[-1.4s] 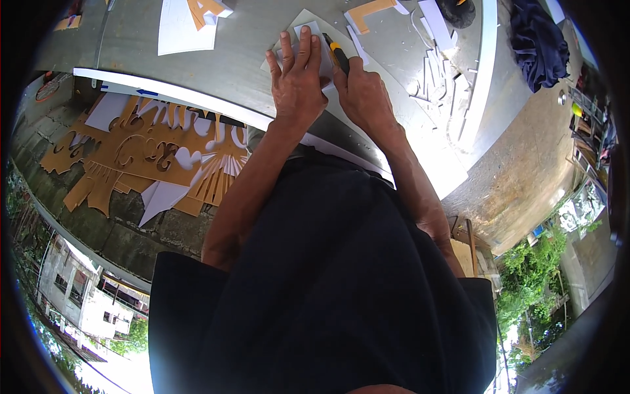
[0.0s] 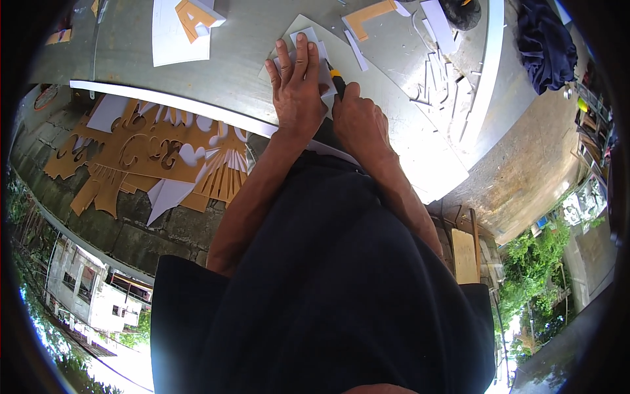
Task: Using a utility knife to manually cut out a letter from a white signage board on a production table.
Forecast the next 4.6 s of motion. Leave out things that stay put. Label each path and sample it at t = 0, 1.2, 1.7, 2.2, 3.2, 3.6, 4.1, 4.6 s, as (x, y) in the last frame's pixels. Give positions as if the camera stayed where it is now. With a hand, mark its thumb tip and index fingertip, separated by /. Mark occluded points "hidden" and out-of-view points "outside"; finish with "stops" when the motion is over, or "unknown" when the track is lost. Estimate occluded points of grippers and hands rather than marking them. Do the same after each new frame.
yellow and black utility knife: (338, 80) (338, 63) (333, 58) (337, 80) (333, 104) (334, 108) (340, 110) (354, 108)
right hand: (336, 100)/(351, 103) (339, 81)/(353, 86) (332, 79)/(347, 82) (336, 99)/(351, 105) (340, 127)/(346, 128) (338, 129)/(346, 132) (341, 130)/(351, 132) (349, 129)/(363, 132)

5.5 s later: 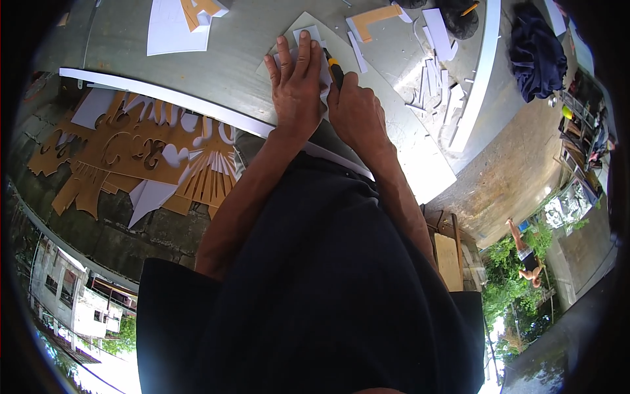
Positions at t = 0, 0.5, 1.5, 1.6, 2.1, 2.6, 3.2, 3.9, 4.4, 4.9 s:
yellow and black utility knife: (335, 69) (343, 106) (370, 90) (374, 85) (347, 66) (371, 100) (402, 114) (411, 107) (446, 106) (380, 84)
small square white board piece: (324, 71) (324, 71) (319, 64) (317, 65) (296, 72) (318, 107) (362, 126) (374, 122) (337, 96) (337, 96)
white rectangular straightedge strip: (317, 55) (315, 55) (301, 55) (299, 55) (284, 69) (305, 97) (350, 108) (320, 120) (299, 86) (303, 67)
left hand: (322, 83)/(316, 44) (319, 83)/(315, 42) (319, 82)/(310, 33) (316, 84)/(315, 36) (291, 87)/(295, 43) (306, 121)/(328, 75) (339, 133)/(383, 98) (353, 109)/(352, 93) (344, 72)/(344, 61) (344, 55)/(353, 38)
right hand: (333, 87)/(346, 92) (340, 126)/(353, 129) (358, 105)/(372, 104) (355, 99)/(367, 101) (327, 83)/(336, 81) (354, 99)/(351, 100) (381, 120)/(383, 120) (394, 112)/(394, 114) (425, 107)/(425, 113) (365, 99)/(374, 92)

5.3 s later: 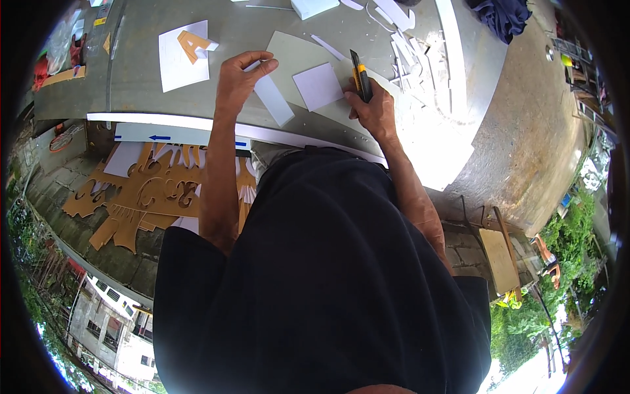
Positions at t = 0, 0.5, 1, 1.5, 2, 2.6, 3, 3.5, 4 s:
yellow and black utility knife: (361, 76) (358, 96) (399, 101) (404, 107) (404, 108) (377, 99) (368, 89) (362, 96) (351, 137)
white rectangular straightedge strip: (272, 98) (326, 90) (365, 84) (373, 88) (374, 88) (340, 86) (319, 80) (318, 84) (318, 92)
tan and white 3D letter L: (314, 7) (314, 7) (314, 7) (286, 7) (256, 24) (250, 25) (250, 25) hidden hidden
left hand: (277, 64)/(270, 57) (329, 56)/(322, 51) (306, 20)/outside (289, 28)/(276, 8) (252, 56)/(251, 37) (258, 33)/(234, 20) (323, 100)/(317, 68) (327, 106)/(321, 68) (328, 115)/(322, 79)
right hand: (349, 92)/(353, 89) (341, 112)/(348, 109) (379, 114)/(384, 107) (386, 117)/(389, 112) (387, 117)/(390, 112) (359, 113)/(363, 106) (356, 102)/(361, 103) (345, 107)/(346, 107) (343, 145)/(348, 133)

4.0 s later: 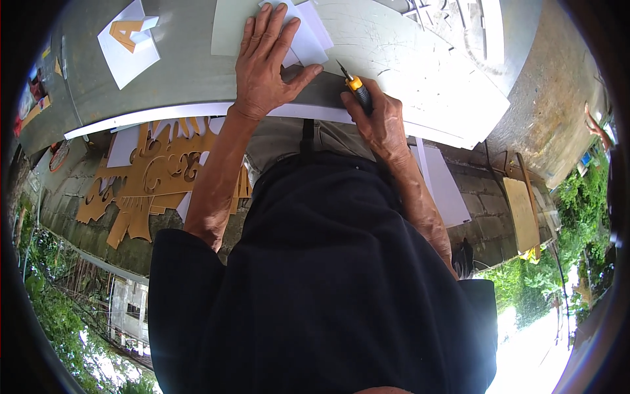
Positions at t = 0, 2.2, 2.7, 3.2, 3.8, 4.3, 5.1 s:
yellow and black utility knife: (357, 89) hidden (389, 70) (349, 63) (341, 63) (335, 62) (343, 82)
white rectangular straightedge strip: (303, 37) (307, 40) (308, 39) (306, 32) (304, 27) (298, 21) (296, 24)

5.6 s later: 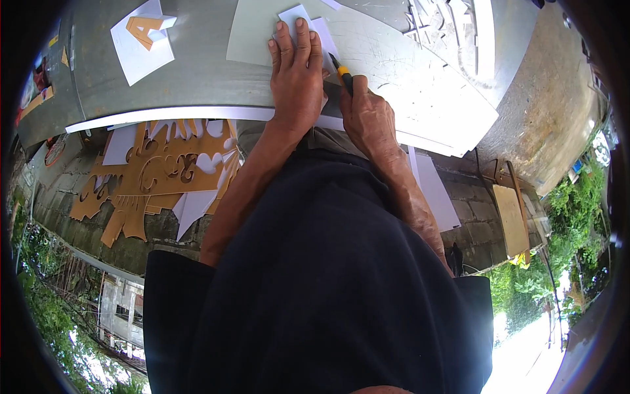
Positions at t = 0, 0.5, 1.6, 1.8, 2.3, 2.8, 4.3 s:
yellow and black utility knife: (345, 75) (342, 76) (354, 79) (331, 58) (423, 49) (437, 57) (372, 51)
small square white board piece: (325, 43) (325, 43) (325, 43) (325, 43) (311, 49) (323, 52) (333, 41)
white rectangular straightedge strip: (306, 35) (306, 35) (309, 37) (309, 40) (403, 22) (421, 32) (316, 30)
left hand: (322, 71)/(314, 35) (322, 71)/(315, 35) (319, 63)/(310, 32) (292, 44)/(282, 20) (287, 58)/(312, 14) (310, 58)/(332, 26) (325, 50)/(317, 13)
right hand: (343, 93)/(356, 94) (342, 95)/(353, 95) (340, 93)/(362, 85) (318, 83)/(346, 65) (391, 58)/(412, 71) (408, 62)/(422, 76) (349, 63)/(362, 71)

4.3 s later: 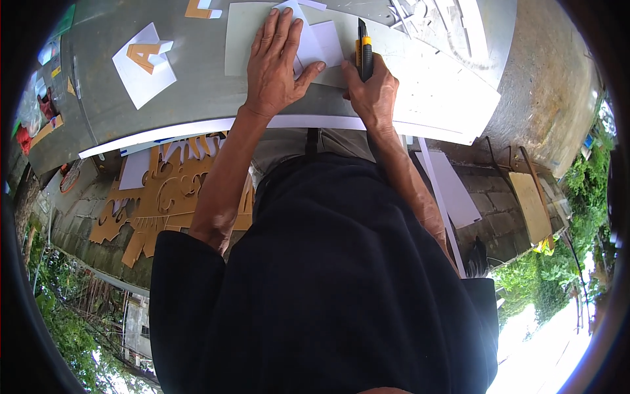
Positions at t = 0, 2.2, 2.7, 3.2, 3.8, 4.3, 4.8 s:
yellow and black utility knife: (364, 50) (357, 49) (358, 49) (357, 48) (357, 50) (357, 49) (346, 52)

